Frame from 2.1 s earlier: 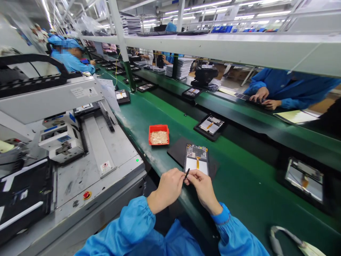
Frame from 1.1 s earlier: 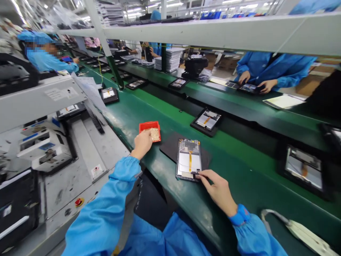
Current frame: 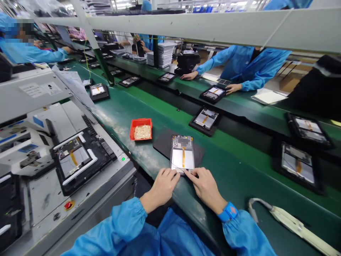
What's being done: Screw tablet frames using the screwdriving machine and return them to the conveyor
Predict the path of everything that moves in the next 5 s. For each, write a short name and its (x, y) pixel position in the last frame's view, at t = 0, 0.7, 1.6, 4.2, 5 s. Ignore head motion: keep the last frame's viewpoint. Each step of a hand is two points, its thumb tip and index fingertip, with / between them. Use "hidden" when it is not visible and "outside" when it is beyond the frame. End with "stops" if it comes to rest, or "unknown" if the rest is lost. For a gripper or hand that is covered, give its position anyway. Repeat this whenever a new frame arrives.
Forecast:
open tablet frame with orange ribbon cable: (183, 154) (177, 160) outside hidden (50, 109)
open tablet frame with orange ribbon cable: (72, 156) (72, 156) (66, 151) hidden (244, 134)
open tablet frame with orange ribbon cable: (205, 119) (205, 119) hidden (243, 127) (223, 134)
left hand: (175, 182)/(182, 175) (163, 173)/(162, 179) outside unknown
right hand: (194, 178)/(184, 171) (202, 165)/(199, 160) (52, 154)/(49, 146) (237, 133)/(231, 127) (253, 154)/(242, 141)

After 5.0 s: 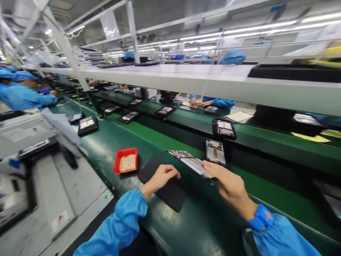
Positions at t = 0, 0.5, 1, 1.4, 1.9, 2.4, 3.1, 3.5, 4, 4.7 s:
open tablet frame with orange ribbon cable: (189, 163) (158, 184) (158, 184) (158, 184) (158, 184) (158, 184) (158, 184) (158, 184) (158, 184) (162, 184)
left hand: (177, 174)/(178, 173) (144, 192)/(147, 192) (144, 205)/(148, 206) (143, 207)/(148, 210) (144, 209)/(145, 215) (145, 209)/(149, 216) (131, 187)/(134, 189) (120, 164)/(122, 164) (135, 202)/(143, 198) (152, 217)/(160, 208)
right hand: (218, 178)/(205, 168) (155, 215)/(152, 206) (147, 204)/(151, 204) (145, 206)/(149, 210) (145, 208)/(149, 212) (147, 209)/(151, 214) (158, 203)/(161, 208) (176, 201)/(175, 200) (171, 209)/(166, 209) (181, 208)/(171, 202)

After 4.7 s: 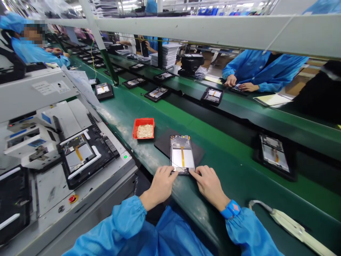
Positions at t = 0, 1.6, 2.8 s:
open tablet frame with orange ribbon cable: (77, 154) (56, 140) (170, 144)
open tablet frame with orange ribbon cable: (182, 154) (35, 190) (81, 149)
left hand: (171, 178)/(178, 173) (20, 222)/(33, 220) (123, 170)/(128, 159)
right hand: (198, 176)/(188, 170) (62, 138)/(62, 130) (178, 143)/(175, 133)

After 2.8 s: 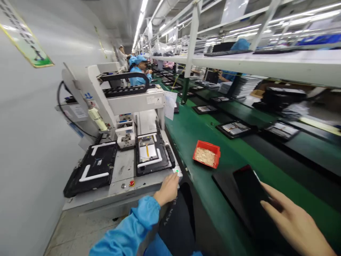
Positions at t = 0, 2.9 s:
open tablet frame with orange ribbon cable: (251, 196) (257, 225)
left hand: (172, 187)/(178, 178) (250, 244)/(239, 219)
right hand: (259, 198)/(256, 182) (283, 236)/(280, 222)

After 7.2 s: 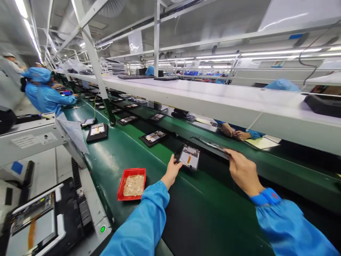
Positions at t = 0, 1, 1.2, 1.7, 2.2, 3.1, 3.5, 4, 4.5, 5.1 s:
open tablet frame with orange ribbon cable: (189, 156) (179, 181) stops
open tablet frame with orange ribbon cable: (212, 146) (164, 238) (164, 238) (164, 238) (164, 238) (164, 238) (164, 238) (170, 230) (171, 233) (95, 240)
left hand: (183, 167)/(176, 157) (153, 244)/(156, 243) (152, 244)/(156, 241) outside outside (127, 188)/(131, 183) (133, 210)/(139, 209) outside outside/(156, 255) outside
right hand: (229, 158)/(221, 149) outside outside outside outside outside/(184, 253) outside outside outside/(196, 252) outside

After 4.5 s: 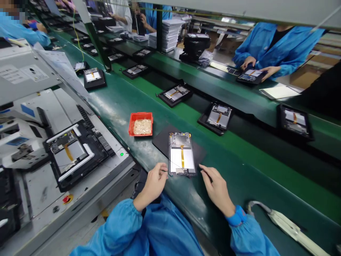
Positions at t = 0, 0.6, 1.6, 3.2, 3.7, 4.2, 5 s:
open tablet frame with orange ribbon cable: (68, 151) (68, 151) (67, 147) (148, 122) (173, 140) (197, 157) (179, 164)
open tablet frame with orange ribbon cable: (182, 153) (114, 153) outside (71, 146) (58, 149) (48, 104) (48, 104)
left hand: (166, 173)/(168, 167) (115, 172)/(124, 169) outside/(6, 238) (58, 136)/(57, 128) (61, 147)/(68, 141) (126, 159)/(127, 155) (174, 181)/(171, 167)
right hand: (203, 173)/(198, 166) (146, 167)/(146, 169) (32, 162)/(45, 155) (147, 112)/(150, 97) unknown

